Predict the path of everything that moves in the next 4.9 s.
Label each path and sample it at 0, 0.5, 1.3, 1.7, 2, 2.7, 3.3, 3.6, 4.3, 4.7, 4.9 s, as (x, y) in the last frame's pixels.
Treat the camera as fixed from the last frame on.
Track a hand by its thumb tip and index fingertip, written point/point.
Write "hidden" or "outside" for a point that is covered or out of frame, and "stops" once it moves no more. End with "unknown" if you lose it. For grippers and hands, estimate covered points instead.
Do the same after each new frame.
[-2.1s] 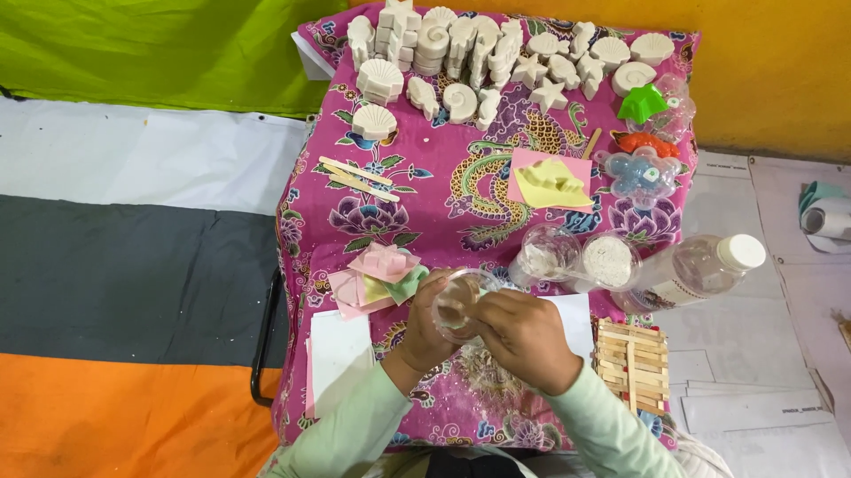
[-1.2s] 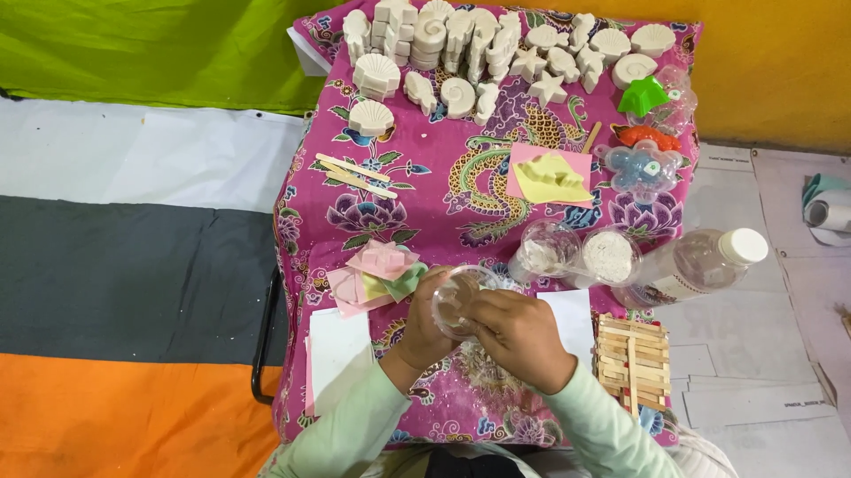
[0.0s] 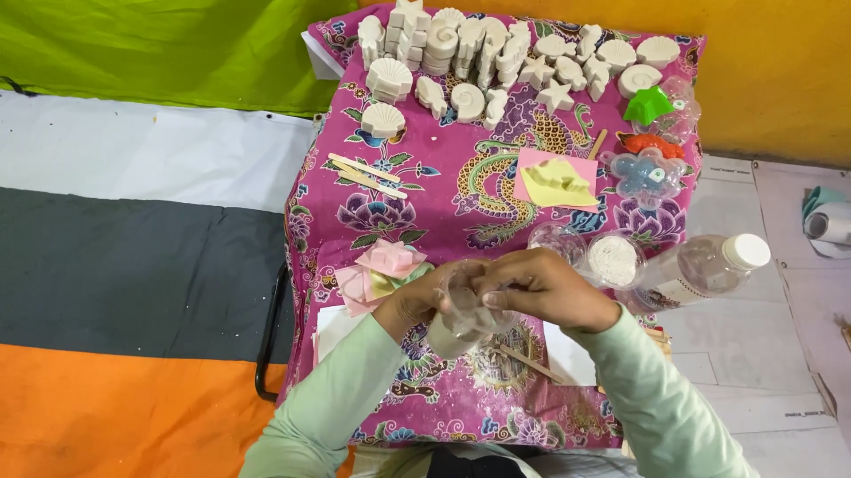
clear plastic mixing cup: (467, 312) (456, 338) (454, 340) (467, 339) (474, 333) (466, 335) (462, 306) (464, 305) (474, 304) (473, 304) (474, 311)
clear plastic spoon: (468, 308) (464, 331) (469, 339) (474, 326) (476, 339) (478, 334) hidden hidden hidden hidden hidden
clear plastic spoon: (561, 266) (561, 266) (561, 266) (561, 266) (561, 266) (561, 266) (560, 263) (570, 269) (522, 290) (543, 280) (581, 256)
left hand: (441, 316)/(498, 274) (415, 327)/(495, 330) (418, 347)/(502, 329) (441, 375)/(498, 314) (480, 381)/(491, 301) (490, 357)/(458, 311) (491, 328)/(447, 282) (493, 325)/(450, 280) (501, 331)/(467, 272) (496, 334)/(462, 274) (496, 344)/(459, 287)
right hand: (482, 298)/(476, 301) (490, 330)/(474, 336) (500, 353)/(484, 354) (493, 339)/(484, 331) (491, 343)/(482, 346) (476, 355)/(489, 321) (584, 260)/(580, 261) (611, 262)/(600, 262) (607, 321)/(588, 342) (626, 318)/(604, 319) (635, 279)/(622, 281)

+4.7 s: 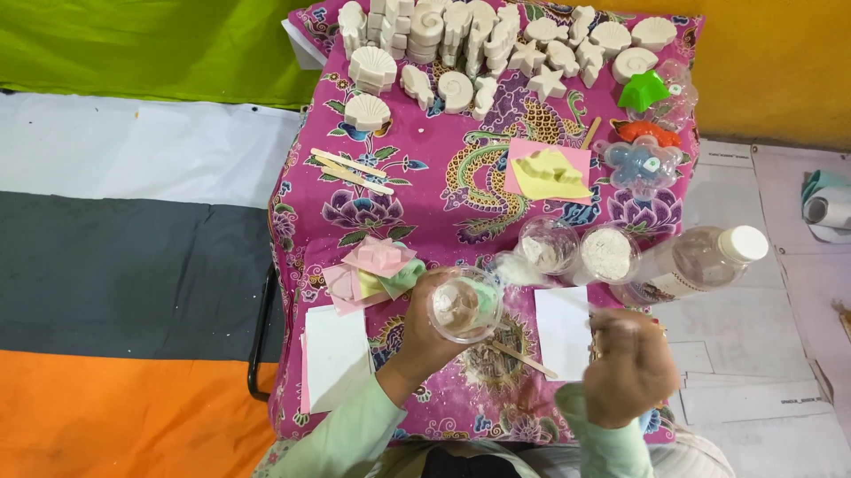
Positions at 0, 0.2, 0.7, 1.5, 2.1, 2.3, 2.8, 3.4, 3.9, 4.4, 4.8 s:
clear plastic spoon: (535, 280) (575, 253) (553, 260) stops
left hand: (489, 335)/(452, 274) (489, 345)/(449, 289) (484, 326)/(437, 287) (479, 329)/(443, 288) (483, 332)/(441, 285) (482, 331)/(444, 287) (484, 334)/(445, 289) (479, 338)/(442, 295) (481, 342)/(441, 294) (482, 342)/(445, 297) (484, 341)/(448, 298)
right hand: (622, 318)/(599, 319) (631, 276)/(617, 279) (483, 346)/(498, 314) (467, 340)/(456, 332) (475, 328)/(471, 320) (474, 332)/(471, 328) (478, 328)/(474, 319) (473, 328)/(462, 318) (485, 325)/(478, 318) (488, 314)/(477, 315) (476, 319)/(472, 315)

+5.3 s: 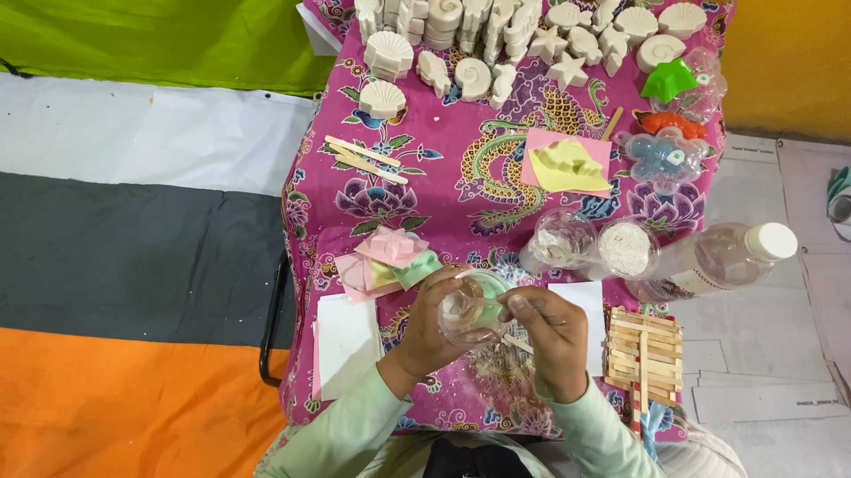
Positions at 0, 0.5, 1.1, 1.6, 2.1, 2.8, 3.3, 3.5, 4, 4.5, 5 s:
clear plastic spoon: (479, 307) (469, 312) (472, 323) (461, 334) (459, 334) (484, 315) (471, 329) (472, 322) (468, 324) (465, 322) (457, 336)
left hand: (492, 330)/(460, 282) (490, 330)/(449, 288) (489, 324)/(450, 280) (485, 335)/(440, 283) (484, 327)/(445, 276) (492, 335)/(454, 281) (496, 342)/(462, 297) (491, 341)/(459, 296) (489, 332)/(463, 299) (496, 327)/(446, 291) (479, 321)/(432, 282)
right hand: (515, 300)/(502, 296) (485, 318)/(481, 312) (510, 320)/(496, 313) (496, 367)/(486, 358) (485, 377)/(473, 366) (531, 332)/(522, 325) (497, 335)/(486, 326) (502, 334)/(492, 328) (483, 330)/(474, 331) (502, 331)/(488, 324) (490, 374)/(482, 366)

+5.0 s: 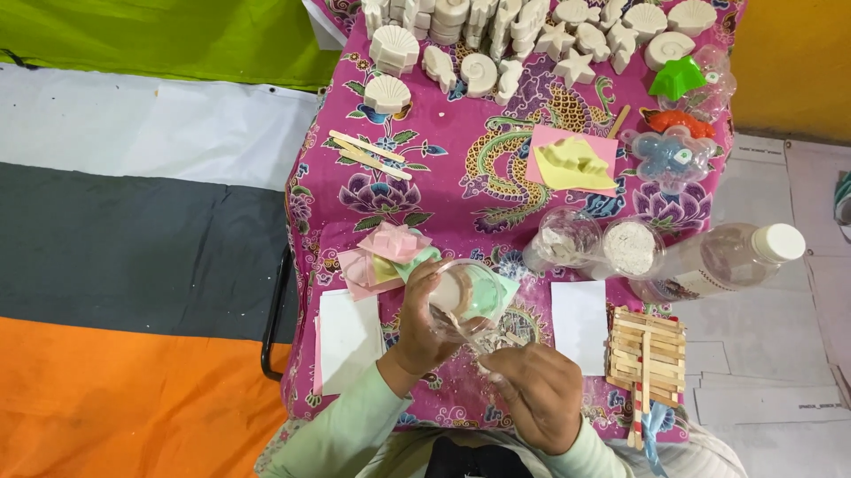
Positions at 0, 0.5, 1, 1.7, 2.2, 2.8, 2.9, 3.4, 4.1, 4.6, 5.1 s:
clear plastic spoon: (463, 333) (461, 338) (465, 338) (495, 317) (503, 312) (550, 312) (548, 310) (551, 307) (554, 302) (556, 301) (550, 306)
left hand: (484, 318)/(437, 278) (484, 321)/(438, 279) (485, 323)/(443, 279) (500, 325)/(459, 277) (495, 324)/(451, 276) stops
right hand: (495, 371)/(487, 363) (493, 383)/(481, 369) (498, 387)/(485, 371) (566, 326)/(548, 322) (587, 329)/(573, 329) (561, 334)/(557, 328) (554, 337)/(550, 330) (561, 335)/(555, 328) (573, 339)/(567, 332) (577, 337)/(575, 334) (562, 343)/(557, 334)

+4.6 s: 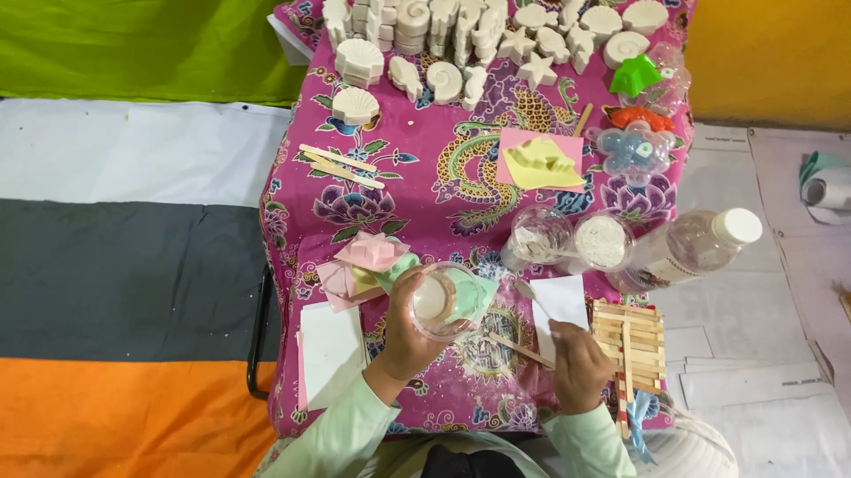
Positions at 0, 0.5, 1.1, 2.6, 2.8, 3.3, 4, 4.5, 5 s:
clear plastic mixing cup: (441, 300) (442, 300) (441, 300) (455, 318) (454, 312) (449, 308) (446, 305) (440, 306) (441, 297)
clear plastic spoon: (533, 297) (527, 302) (536, 299) (462, 315) (455, 309) (455, 312) (454, 302) (461, 306) (454, 300)
left hand: (467, 324)/(423, 277) (468, 325)/(422, 278) (467, 323)/(418, 277) (468, 331)/(446, 304) (476, 331)/(444, 302) (470, 325)/(438, 299) (471, 321)/(437, 295) (466, 316)/(445, 296) (464, 315)/(420, 277)
right hand: (555, 331)/(553, 329) (541, 338)/(536, 330) (564, 355)/(556, 350) (509, 321)/(494, 315) (482, 331)/(472, 323) (485, 329)/(478, 320) (481, 320)/(475, 311) (498, 310)/(488, 308) (516, 302)/(504, 300)

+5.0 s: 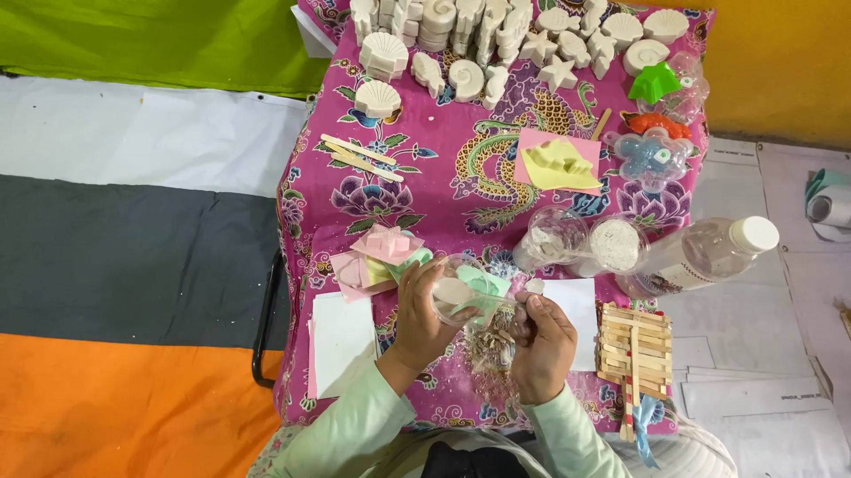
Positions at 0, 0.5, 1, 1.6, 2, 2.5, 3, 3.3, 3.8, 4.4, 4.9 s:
clear plastic mixing cup: (460, 291) (434, 279) (430, 280) (429, 281) (438, 284) (460, 298) (460, 292) (445, 284) (427, 280) (428, 281) (453, 290)
clear plastic spoon: (471, 295) (502, 289) (505, 295) (499, 298) (503, 290) (472, 299) (469, 293) (484, 291) (505, 298) (497, 297) (476, 296)
left hand: (482, 309)/(441, 270) (464, 298)/(416, 251) (459, 299)/(409, 253) (460, 301)/(410, 253) (466, 306)/(419, 262) (479, 306)/(466, 292) (478, 308)/(445, 273) (474, 303)/(427, 260) (458, 296)/(405, 253) (459, 298)/(408, 254) (469, 307)/(436, 268)
right hand: (532, 299)/(521, 297) (574, 303)/(561, 300) (566, 310)/(555, 307) (551, 313)/(537, 314) (582, 310)/(569, 314) (502, 301)/(492, 299) (529, 302)/(519, 297) (553, 305)/(541, 303) (568, 312)/(556, 310) (551, 313)/(538, 315) (544, 319)/(531, 326)

